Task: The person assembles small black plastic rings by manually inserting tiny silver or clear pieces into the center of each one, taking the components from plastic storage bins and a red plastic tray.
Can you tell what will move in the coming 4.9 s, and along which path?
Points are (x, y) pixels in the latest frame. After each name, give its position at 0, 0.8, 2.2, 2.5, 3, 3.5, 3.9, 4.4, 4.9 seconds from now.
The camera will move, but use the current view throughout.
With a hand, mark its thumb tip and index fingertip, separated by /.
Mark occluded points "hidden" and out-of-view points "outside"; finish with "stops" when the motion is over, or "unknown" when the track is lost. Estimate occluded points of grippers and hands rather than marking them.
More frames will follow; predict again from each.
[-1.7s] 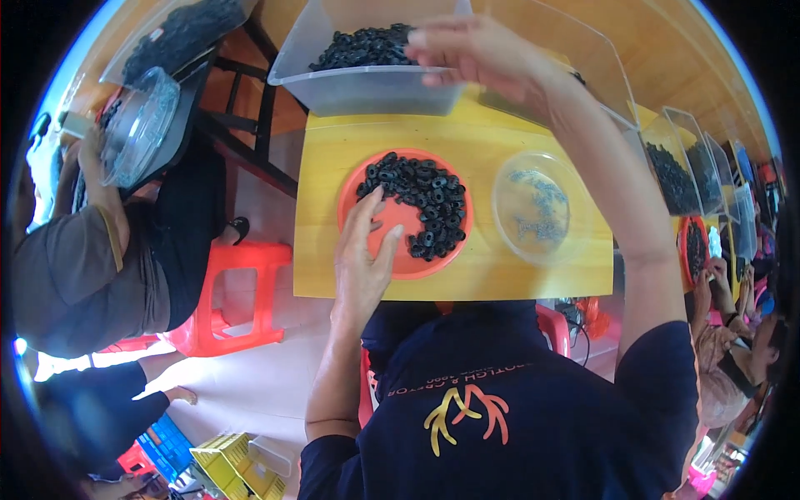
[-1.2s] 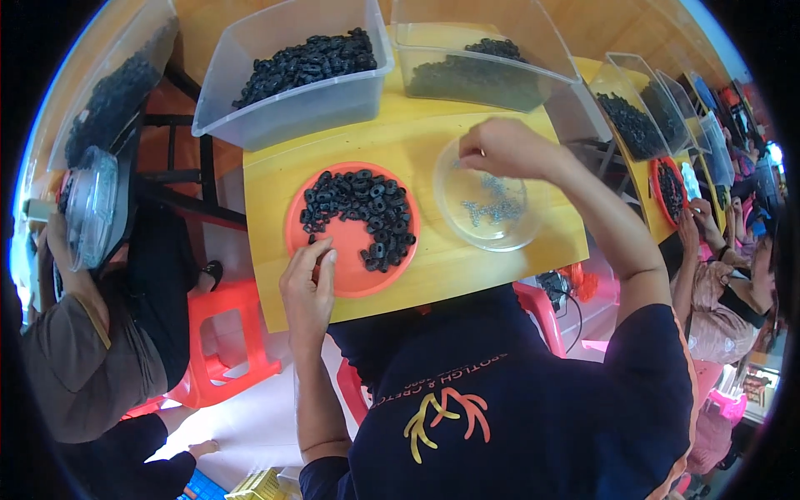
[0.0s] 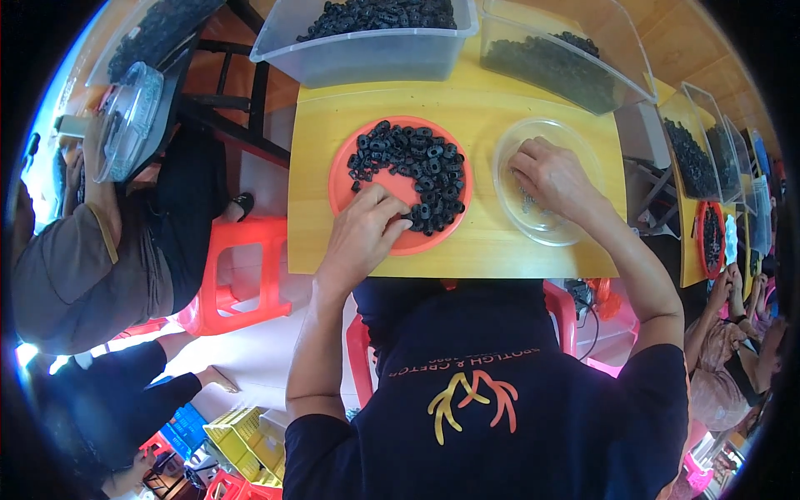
black plastic ring: (405, 216) (438, 211) (364, 223) (388, 214) (400, 218) (432, 236) (417, 220) (410, 211) (411, 205)
small black plastic insert: hidden (362, 192) (379, 203) (391, 208) (402, 216) hidden hidden hidden hidden
left hand: (404, 220)/(402, 205) (435, 222)/(433, 200) (361, 232)/(360, 219) (384, 223)/(385, 208) (401, 222)/(401, 210) (430, 242)/(433, 234) (413, 224)/(416, 217) (410, 215)/(412, 209) (413, 213)/(414, 199)
right hand: (525, 177)/(520, 165) (462, 208)/(455, 203) (390, 200)/(383, 196) (409, 202)/(396, 198) (411, 206)/(408, 201) (444, 242)/(462, 240) (426, 223)/(444, 233) (419, 215)/(446, 218) (414, 204)/(410, 214)

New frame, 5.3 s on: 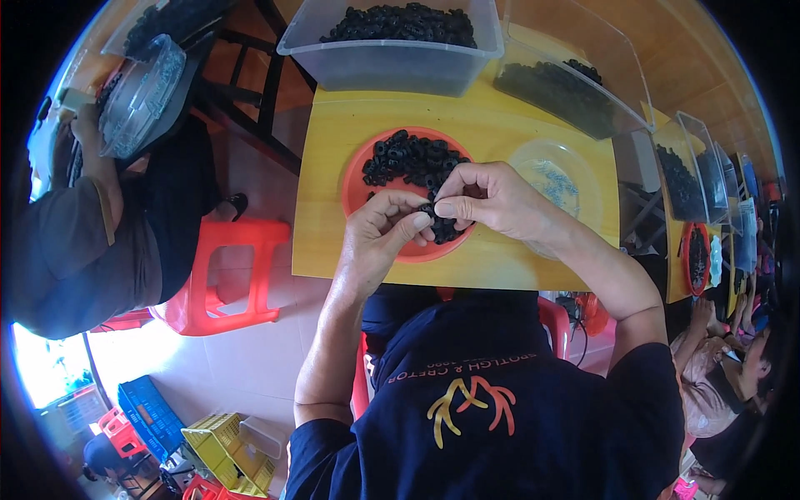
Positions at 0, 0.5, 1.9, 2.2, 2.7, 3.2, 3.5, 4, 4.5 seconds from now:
black plastic ring: (426, 210) (442, 238) (418, 177) (346, 13) hidden hidden hidden hidden hidden
black plastic ring: hidden hidden hidden hidden hidden (365, 167) (362, 171) (392, 186) (436, 209)
tiny silver spring: hidden hidden hidden hidden hidden hidden hidden (536, 183) (457, 209)
left hand: (423, 215)/(425, 204) (438, 243)/(441, 233) (410, 185)/(405, 168) (353, 21)/(344, 10) (368, 165)/(371, 154) (362, 174)/(366, 157) (359, 175)/(364, 159) (385, 196)/(388, 176) (438, 217)/(435, 199)
right hand: (439, 207)/(442, 208) (449, 241)/(462, 254) (464, 205)/(431, 205) (506, 172)/(481, 176) (551, 177)/(541, 177) (539, 195)/(539, 188) (537, 192)/(538, 184) (540, 192)/(543, 185) (471, 221)/(470, 208)

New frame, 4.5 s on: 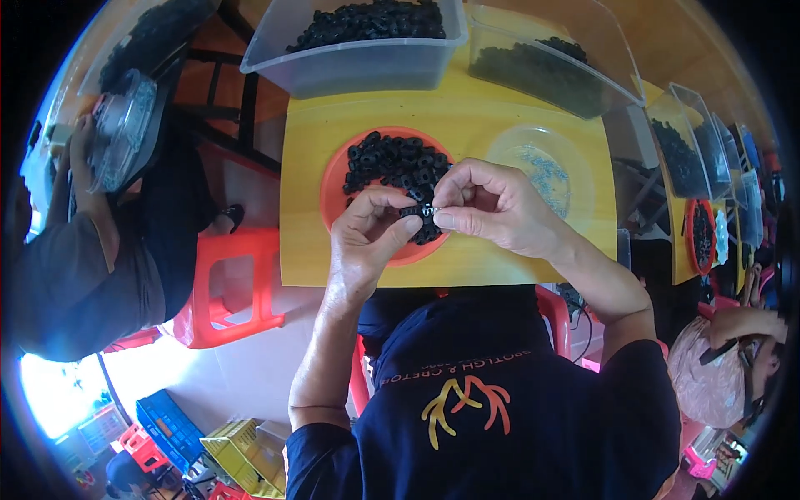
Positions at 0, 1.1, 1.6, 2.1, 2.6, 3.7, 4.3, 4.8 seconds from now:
black plastic ring: (410, 211) (411, 267) (329, 264) (337, 248) (373, 227) (398, 233) (411, 235) (405, 217)
small black plastic insert: (349, 202) (349, 202) (355, 204) (361, 203) (381, 223) (405, 229) hidden hidden
left hand: (412, 220)/(408, 201) (425, 273)/(416, 257) (337, 271)/(324, 258) (339, 258)/(330, 242) (369, 233)/(367, 217) (394, 238)/(396, 225) (409, 241)/(408, 227) (415, 233)/(410, 203)
right hand: (443, 223)/(442, 209) (425, 268)/(424, 247) (360, 211)/(364, 195) (367, 201)/(374, 200) (389, 223)/(392, 220) (406, 221)/(416, 227) (421, 239)/(431, 229) (420, 203)/(397, 216)

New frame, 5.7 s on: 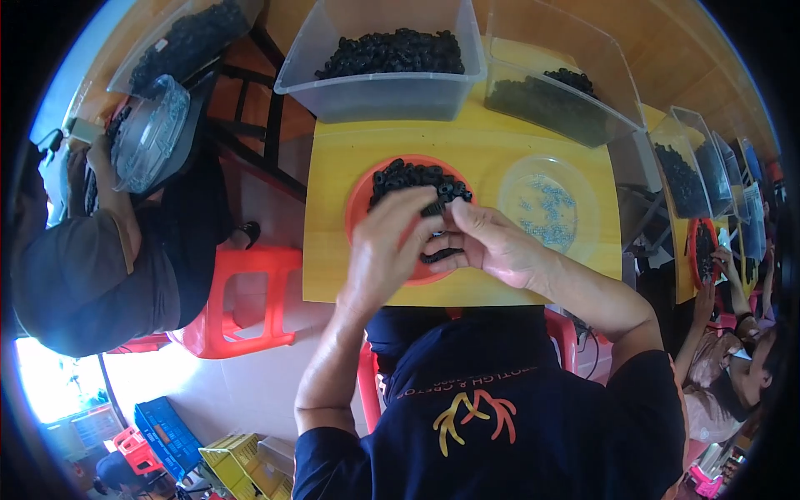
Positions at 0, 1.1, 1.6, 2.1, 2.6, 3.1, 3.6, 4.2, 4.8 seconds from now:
black plastic ring: hidden hidden hidden hidden hidden hidden (377, 189) (372, 193) (424, 238)
left hand: (426, 216)/(425, 191) (369, 224)/(370, 210) (380, 228)/(382, 214) (383, 236)/(390, 220) (390, 231)/(392, 215) (375, 218)/(387, 203) (375, 193)/(380, 176) (369, 199)/(375, 185) (421, 245)/(418, 229)
right hand: (458, 206)/(431, 217) (547, 192)/(539, 201) (544, 201)/(536, 209) (546, 205)/(537, 214) (544, 208)/(535, 216) (540, 210)/(532, 218) (565, 190)/(556, 195) (535, 214)/(535, 208) (526, 219)/(524, 211)

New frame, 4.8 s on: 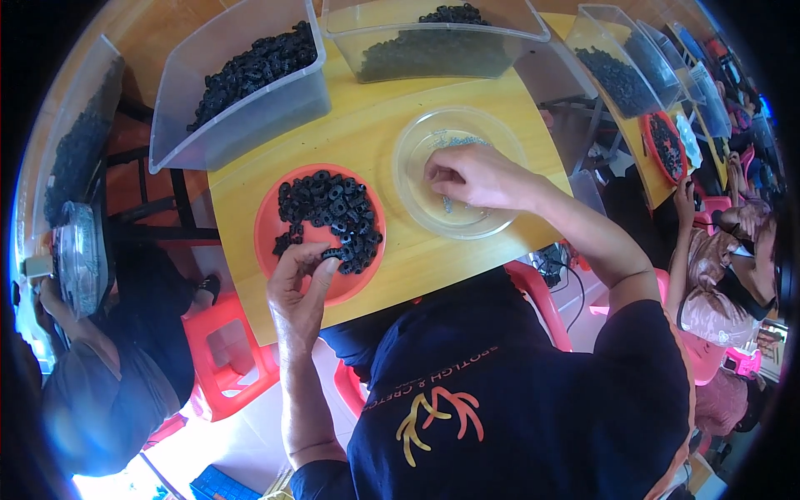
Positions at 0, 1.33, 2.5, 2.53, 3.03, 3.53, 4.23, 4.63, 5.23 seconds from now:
black plastic ring: (332, 254) (371, 244) (393, 196) (393, 196) (412, 205) (406, 197) hidden hidden hidden
tangled clump of silver springs: hidden (440, 167) (442, 177) (442, 177) (444, 163) (445, 171) (420, 161) stops
left hand: (332, 263)/(323, 247) (361, 244)/(365, 232) (433, 185)/(428, 176) (431, 184)/(426, 177) (430, 164)/(438, 178) (442, 182)/(439, 162) (412, 150)/(417, 162) (409, 150)/(415, 161) (415, 155)/(416, 162)
right hand: (442, 186)/(438, 178) (452, 172)/(434, 161) (458, 184)/(439, 166) (456, 184)/(439, 164) (460, 171)/(452, 146) (461, 178)/(447, 141) (460, 171)/(449, 150) (458, 169)/(445, 153) (436, 157)/(440, 166)

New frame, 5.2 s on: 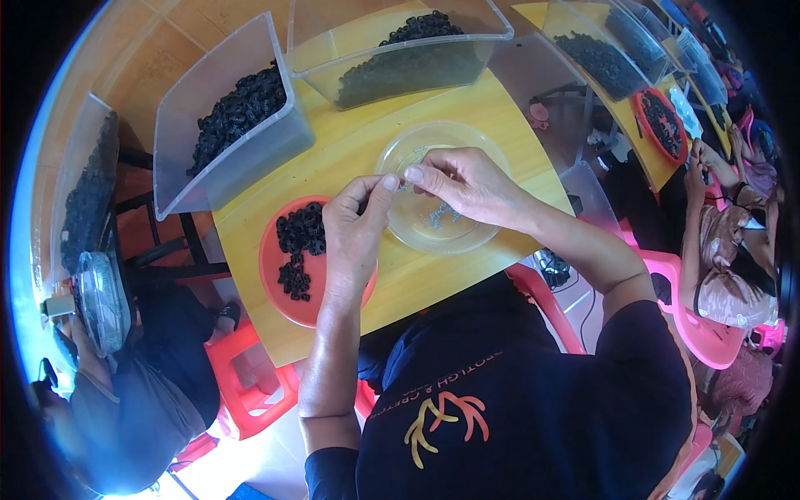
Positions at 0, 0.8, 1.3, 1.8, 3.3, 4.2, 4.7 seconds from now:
left hand: (391, 180)/(396, 185) (392, 185)/(387, 184) (391, 182)/(401, 200) (391, 179)/(390, 189) (393, 188)/(389, 182) (402, 193)/(401, 176) (403, 198)/(397, 188)
right hand: (411, 179)/(420, 186) (404, 178)/(410, 187) (416, 198)/(412, 188) (413, 180)/(414, 188) (415, 179)/(406, 201) (412, 200)/(419, 197) (420, 196)/(419, 195)

